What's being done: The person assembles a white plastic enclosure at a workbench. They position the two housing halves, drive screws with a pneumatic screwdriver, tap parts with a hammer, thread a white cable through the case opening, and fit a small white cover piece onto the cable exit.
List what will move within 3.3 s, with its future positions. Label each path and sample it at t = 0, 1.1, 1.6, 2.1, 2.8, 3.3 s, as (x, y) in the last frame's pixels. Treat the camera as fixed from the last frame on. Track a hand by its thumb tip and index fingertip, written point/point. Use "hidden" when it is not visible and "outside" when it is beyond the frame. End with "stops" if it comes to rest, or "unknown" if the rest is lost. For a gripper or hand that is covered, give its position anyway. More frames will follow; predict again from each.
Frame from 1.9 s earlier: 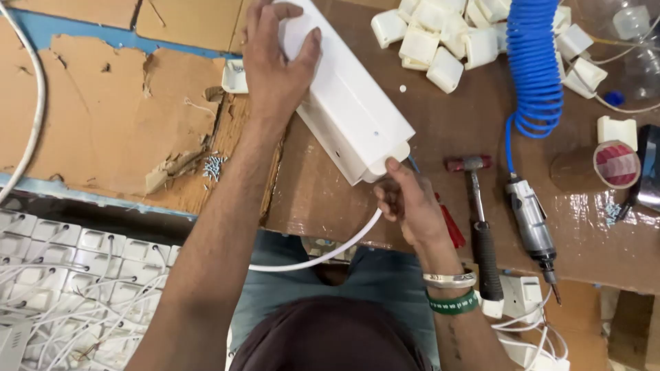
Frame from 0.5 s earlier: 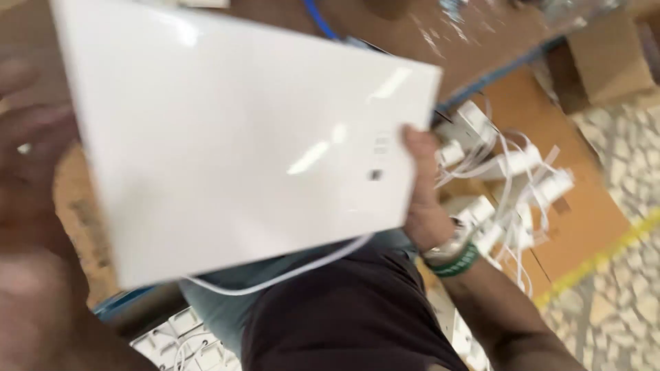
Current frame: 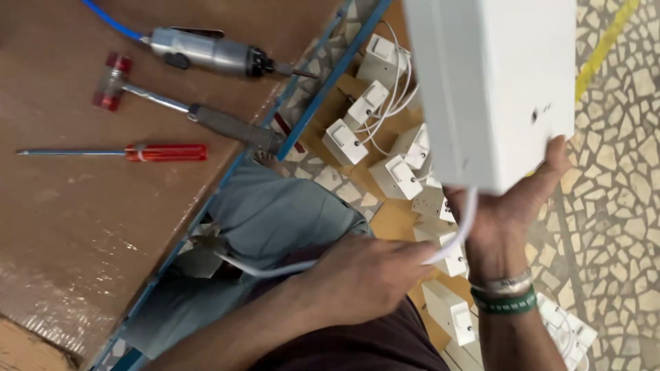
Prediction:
white enclosure with cable: (495, 88) (415, 242) (406, 227) (404, 215) hidden hidden
left hand: (427, 271)/(429, 256) (338, 260)/(336, 249) (307, 252)/(305, 243) (302, 248)/(300, 240) (256, 274)/(247, 273) outside
right hand: (564, 136)/(482, 113) (451, 254)/(446, 251) (458, 254)/(455, 251) (468, 242)/(465, 239) (318, 123)/(319, 124) (96, 245)/(89, 242)

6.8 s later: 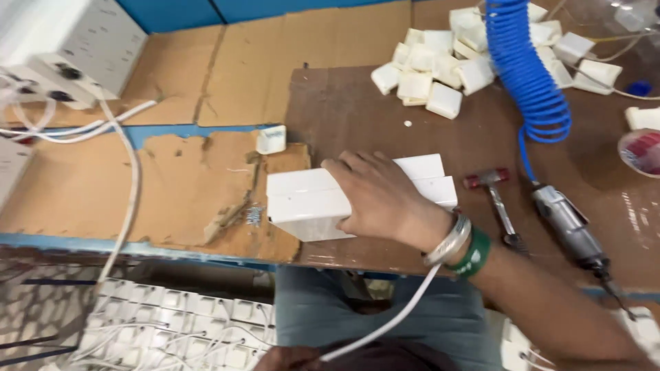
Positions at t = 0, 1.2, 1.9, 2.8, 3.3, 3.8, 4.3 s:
white enclosure with cable: (356, 196) (349, 217) (331, 230) (338, 230) (352, 225) (393, 216) (328, 221)
left hand: (309, 366)/(309, 365) (218, 206)/(265, 173) (200, 229)/(248, 211) (201, 229)/(249, 224) (184, 218)/(234, 199) (221, 273)/(221, 263) (222, 256)/(217, 254)
right hand: (345, 226)/(329, 170) (455, 180)/(423, 179) (477, 232)/(439, 203) (472, 212)/(422, 200) (486, 213)/(436, 195) (461, 188)/(449, 213) (462, 197)/(420, 189)

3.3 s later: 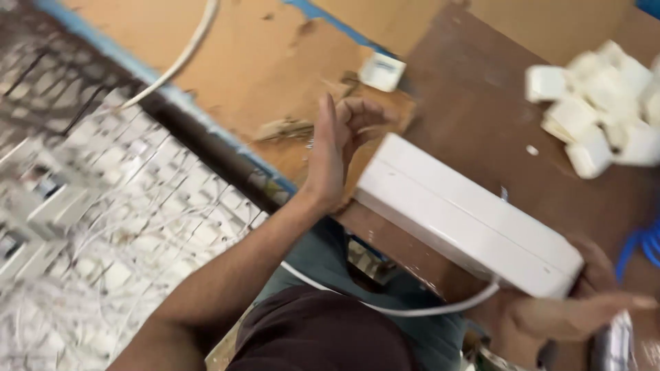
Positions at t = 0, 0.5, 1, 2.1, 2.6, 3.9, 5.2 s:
white enclosure with cable: (466, 218) (474, 221) (450, 200) (448, 191) stops
silver pneumatic screwdriver with blue coiled hose: (616, 345) (616, 345) (616, 345) (598, 329) outside outside outside
left hand: (316, 98)/(370, 111) (289, 167)/(295, 157) (315, 159)/(310, 152) (435, 294)/(445, 291) (460, 301)/(473, 300) (542, 248)/(584, 191) (537, 249)/(571, 183)
right hand: (629, 311)/(562, 245) (561, 243)/(523, 253) (632, 284)/(558, 231) (585, 324)/(628, 336) outside outside (628, 216)/(644, 202)

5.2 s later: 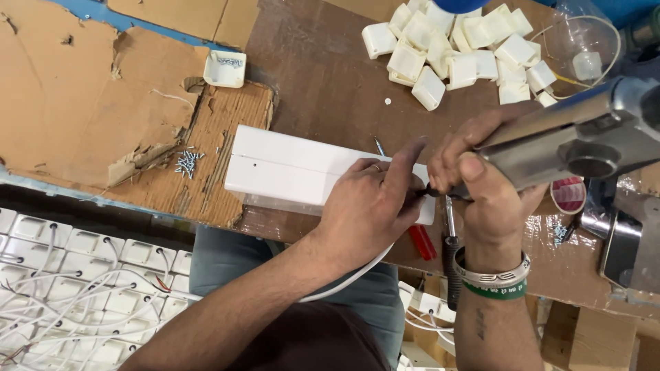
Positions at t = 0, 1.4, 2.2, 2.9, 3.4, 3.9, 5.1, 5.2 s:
white enclosure with cable: (328, 175) (329, 174) (339, 160) (327, 185) (327, 185) (327, 185) (301, 188) (303, 186)
silver pneumatic screwdriver with blue coiled hose: (557, 144) (561, 144) (530, 137) (510, 228) (460, 232) (359, 237) (289, 76) (296, 67)
left hand: (417, 204)/(418, 138) (426, 222)/(419, 137) (412, 221)/(403, 176) (187, 185)/(180, 186) (203, 244)/(206, 226) (247, 256)/(262, 239) (225, 193)/(143, 145) (227, 189)/(146, 141)
right hand: (463, 159)/(471, 138) (466, 155)/(472, 132) (492, 143)/(494, 132) (515, 205)/(511, 210) (485, 228)/(462, 191) (360, 215)/(351, 173) (297, 73)/(252, 63) (284, 67)/(255, 69)

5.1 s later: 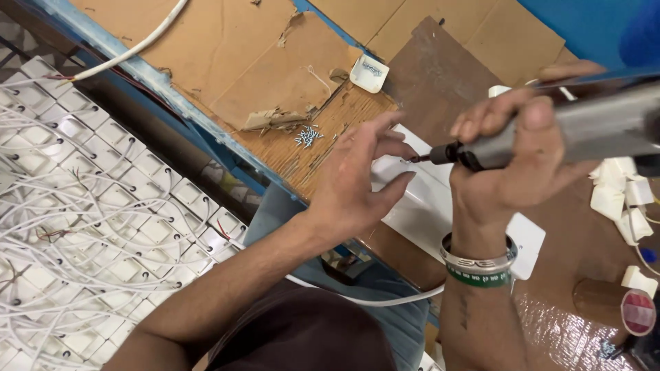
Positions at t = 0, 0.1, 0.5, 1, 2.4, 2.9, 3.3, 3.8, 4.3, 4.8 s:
white enclosure with cable: (454, 204) (452, 203) (445, 196) (437, 191) (430, 185) stops
silver pneumatic screwdriver with blue coiled hose: (572, 126) (565, 120) (531, 113) (518, 112) (477, 102) (469, 103) (469, 100) (465, 94) (467, 100) (470, 94)
left hand: (408, 177)/(400, 112) (407, 175)/(395, 110) (400, 166)/(385, 107) (395, 161)/(381, 105) (392, 157)/(374, 95) stops
right hand: (594, 129)/(530, 102) (566, 118)/(511, 104) (500, 109)/(516, 75) (490, 121)/(502, 89) (444, 115)/(472, 91) (436, 113)/(461, 97) (433, 113)/(457, 93) (436, 109)/(456, 89) (433, 113)/(460, 90) (438, 107)/(459, 87)

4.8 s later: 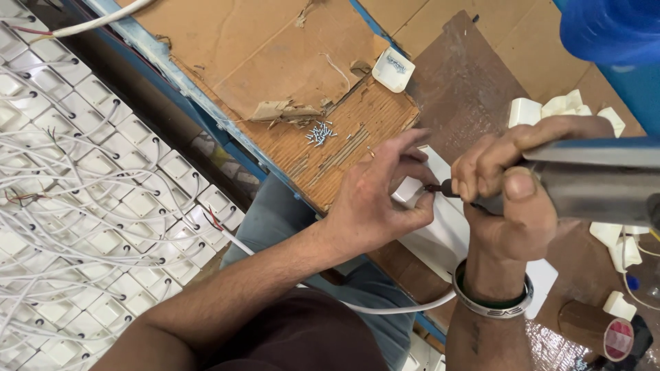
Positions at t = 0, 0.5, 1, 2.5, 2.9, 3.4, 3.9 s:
white enclosure with cable: (466, 231) (468, 233) (500, 262) (414, 317) (514, 286) (541, 286) (533, 296)
silver pneumatic screwdriver with blue coiled hose: (583, 182) (591, 182) outside outside stops
left hand: (431, 197)/(424, 129) (432, 197)/(426, 129) (438, 229)/(442, 151) (371, 288)/(347, 255) (427, 267)/(455, 192) (482, 293)/(538, 194) (510, 336)/(539, 258)
right hand: (513, 166)/(540, 142) (515, 168)/(542, 144) outside/(646, 194) (467, 343)/(469, 319) (501, 328)/(554, 327) (498, 341)/(543, 329) (509, 335)/(583, 318)

